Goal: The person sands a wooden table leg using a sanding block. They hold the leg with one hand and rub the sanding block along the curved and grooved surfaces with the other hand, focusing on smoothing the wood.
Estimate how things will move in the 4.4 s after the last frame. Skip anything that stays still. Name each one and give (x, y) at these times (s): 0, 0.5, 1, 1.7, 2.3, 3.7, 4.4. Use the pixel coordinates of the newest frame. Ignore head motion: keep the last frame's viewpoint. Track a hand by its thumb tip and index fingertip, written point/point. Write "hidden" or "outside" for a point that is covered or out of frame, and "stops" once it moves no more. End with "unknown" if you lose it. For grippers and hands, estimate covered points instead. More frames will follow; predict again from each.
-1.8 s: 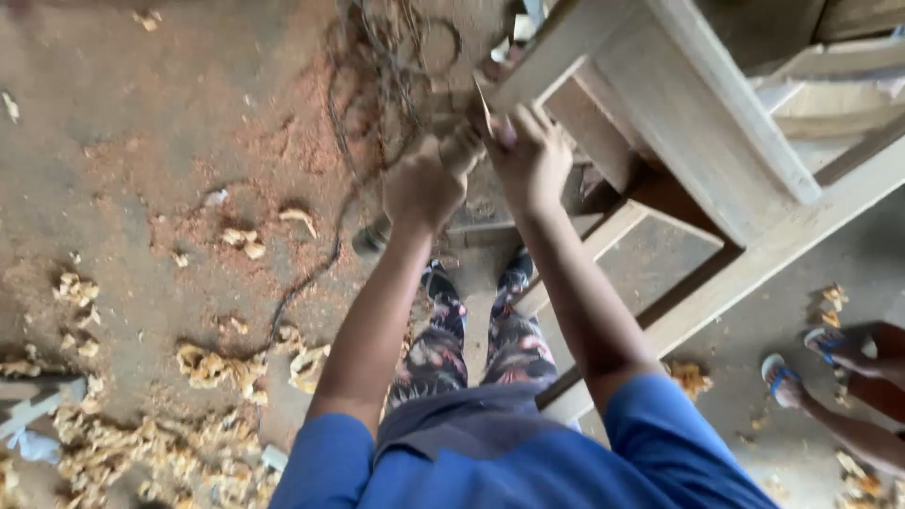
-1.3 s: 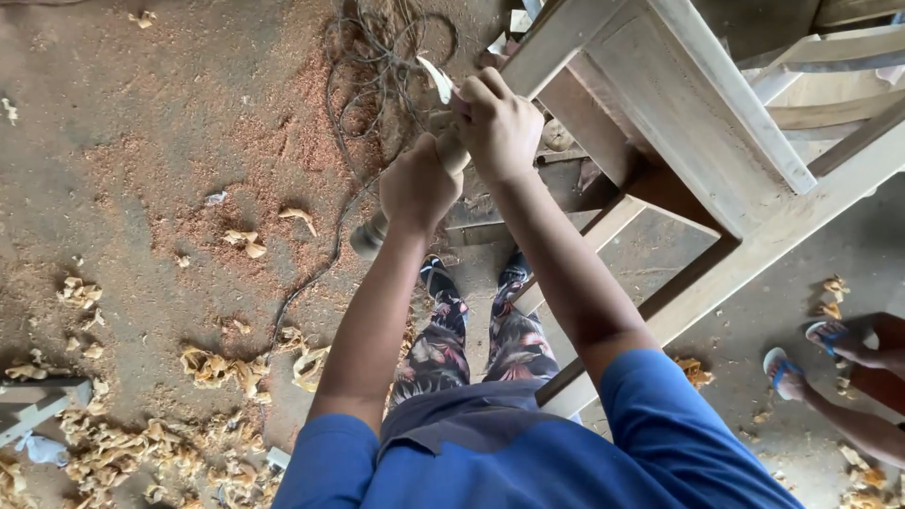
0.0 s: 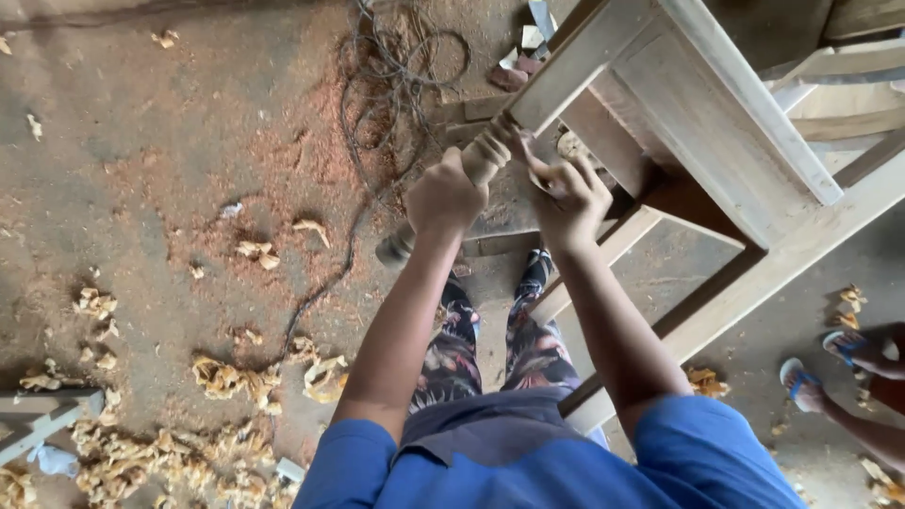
folded maroon sandpaper with pale printed backing: (525, 150) (510, 135) (579, 160) (487, 159) (484, 153) (482, 169) (494, 171)
left hand: (472, 183)/(463, 173) (478, 184)/(461, 170) (478, 181)/(462, 169) (479, 175)/(470, 167) (469, 180)/(470, 176) (469, 181)/(461, 193) (477, 189)/(466, 180)
right hand: (527, 156)/(536, 168) (511, 132)/(510, 136) (555, 156)/(573, 170) (511, 163)/(502, 152) (511, 173)/(490, 132) (495, 185)/(481, 134) (499, 190)/(485, 138)

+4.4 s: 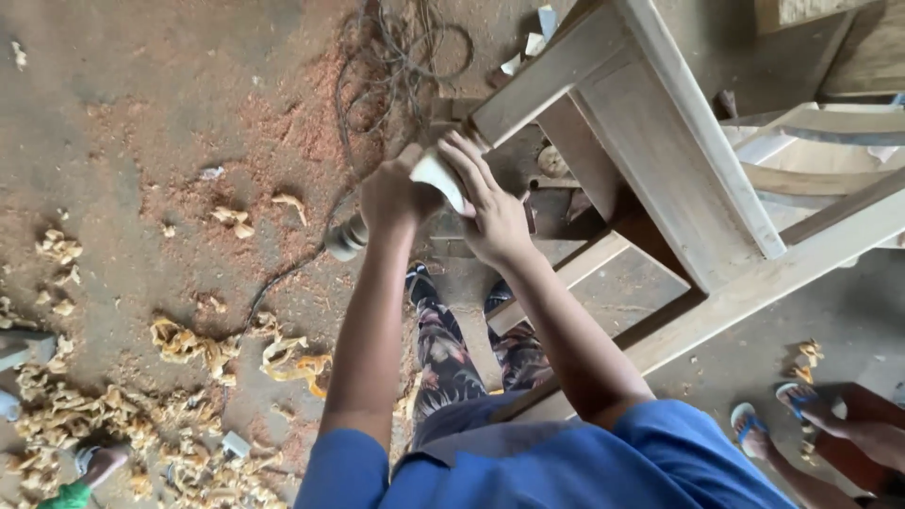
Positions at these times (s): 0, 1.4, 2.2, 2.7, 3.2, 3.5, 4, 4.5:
folded maroon sandpaper with pale printed backing: (443, 177) (520, 141) (613, 185) (482, 122) (451, 114) (448, 108) (476, 134) (466, 115)
left hand: (433, 192)/(425, 182) (436, 185)/(430, 174) (486, 160)/(486, 139) (421, 189)/(414, 200) (415, 198)/(414, 204) (416, 195)/(410, 204) (421, 206)/(414, 201) (419, 194)/(415, 204)
right hand: (447, 197)/(437, 142) (513, 153)/(508, 139) (598, 198)/(616, 169) (472, 131)/(498, 146) (454, 121)/(470, 124) (447, 112)/(468, 108) (465, 140)/(483, 142) (455, 118)/(473, 111)

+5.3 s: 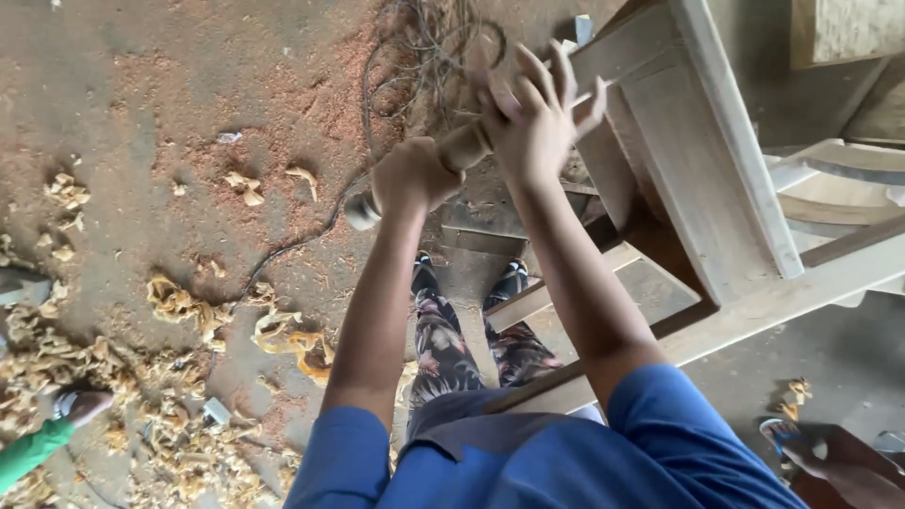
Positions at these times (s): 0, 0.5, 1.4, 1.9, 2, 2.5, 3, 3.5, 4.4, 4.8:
folded maroon sandpaper with pale printed backing: (488, 81) (479, 67) (500, 120) (531, 148) (559, 184) (490, 109) (609, 185) (655, 219) (501, 160) (494, 182)
left hand: (441, 173)/(439, 186) (440, 181)/(433, 163) (446, 183)/(440, 173) (446, 182)/(438, 171) (444, 184)/(437, 169) (450, 177)/(437, 172) (511, 152)/(491, 130) (523, 159)/(516, 150) (482, 186)/(471, 152) (484, 205)/(486, 149)
right hand: (481, 92)/(501, 74) (474, 88)/(484, 85) (490, 123)/(511, 142) (513, 158)/(528, 166) (543, 183)/(559, 191) (496, 124)/(496, 114) (590, 201)/(608, 210) (635, 218)/(642, 228) (501, 207)/(549, 167) (507, 188)/(514, 186)

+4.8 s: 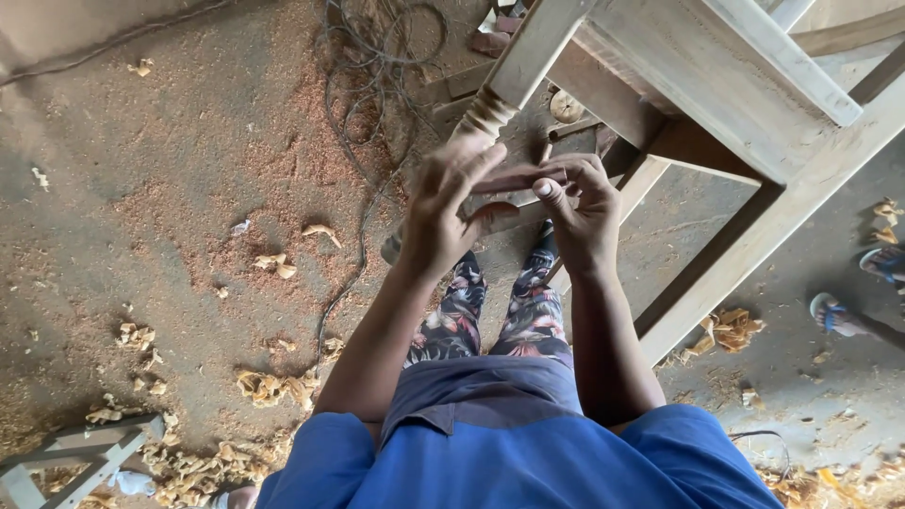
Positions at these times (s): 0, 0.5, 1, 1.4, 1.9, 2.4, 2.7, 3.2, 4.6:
folded maroon sandpaper with pale printed backing: (515, 178) (526, 185) (533, 203) (540, 194) (625, 110) (516, 129) (494, 144) (472, 114) (518, 149)
left hand: (514, 202)/(495, 153) (520, 214)/(512, 171) (532, 210)/(525, 186) (508, 190)/(514, 189) (511, 119)/(464, 120) (464, 181)/(453, 183) (446, 185)/(444, 189) (449, 186)/(447, 189) (458, 190)/(448, 181)
right hand: (531, 179)/(535, 172) (540, 196)/(548, 152) (535, 192)/(544, 184) (531, 250)/(534, 200) (587, 135)/(591, 116) (485, 137)/(508, 135) (473, 140)/(500, 162) (461, 121)/(477, 116) (505, 146)/(519, 153)

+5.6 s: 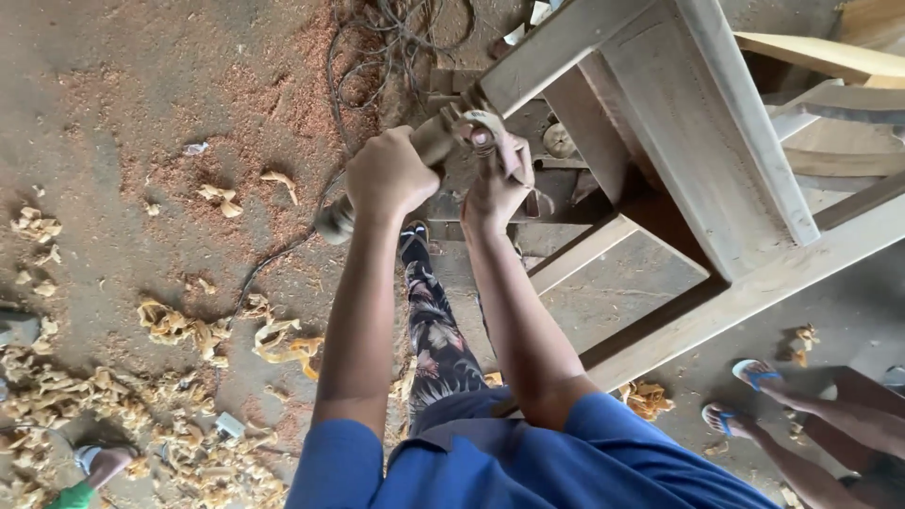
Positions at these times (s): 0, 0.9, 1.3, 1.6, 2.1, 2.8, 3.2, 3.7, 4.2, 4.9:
folded maroon sandpaper with pale printed backing: (495, 143) (503, 145) (510, 130) (503, 125) (566, 141) (437, 94) (496, 144) (405, 172) (387, 143) (387, 134)
left hand: (418, 175)/(416, 154) (426, 176)/(417, 152) (426, 169)/(414, 157) (426, 164)/(414, 140) (480, 151)/(483, 139) (429, 172)/(423, 163) (434, 184)/(394, 108) (411, 199)/(397, 161) (382, 179)/(385, 176) (390, 191)/(387, 178)
right hand: (480, 130)/(494, 140) (470, 132)/(490, 119) (483, 138)/(515, 109) (490, 131)/(513, 111) (548, 153)/(567, 148) (428, 104)/(467, 115) (494, 149)/(521, 171) (447, 156)/(410, 131) (435, 135)/(410, 107) (421, 151)/(414, 116)

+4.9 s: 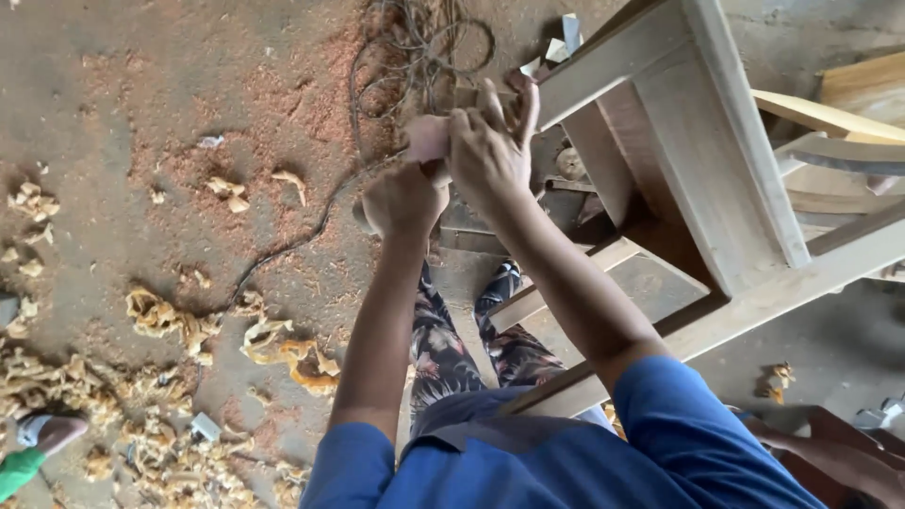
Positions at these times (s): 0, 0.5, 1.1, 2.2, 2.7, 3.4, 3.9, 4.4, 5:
folded maroon sandpaper with pale printed backing: (430, 139) (429, 157) (435, 153) (576, 135) (538, 136) (509, 118) (567, 144) (551, 108) (531, 155)
left hand: (421, 193)/(418, 182) (416, 195)/(406, 199) (422, 187)/(412, 181) (513, 174)/(482, 160) (473, 177)/(466, 155) (468, 170)/(465, 166) (484, 177)/(474, 157) (495, 96)/(489, 104) (527, 141)/(514, 139)
right hand: (459, 157)/(457, 125) (462, 166)/(453, 136) (477, 173)/(457, 121) (560, 148)/(556, 154) (509, 140)/(525, 138) (503, 126)/(520, 142) (528, 154)/(537, 153) (593, 129)/(627, 106) (529, 160)/(538, 138)

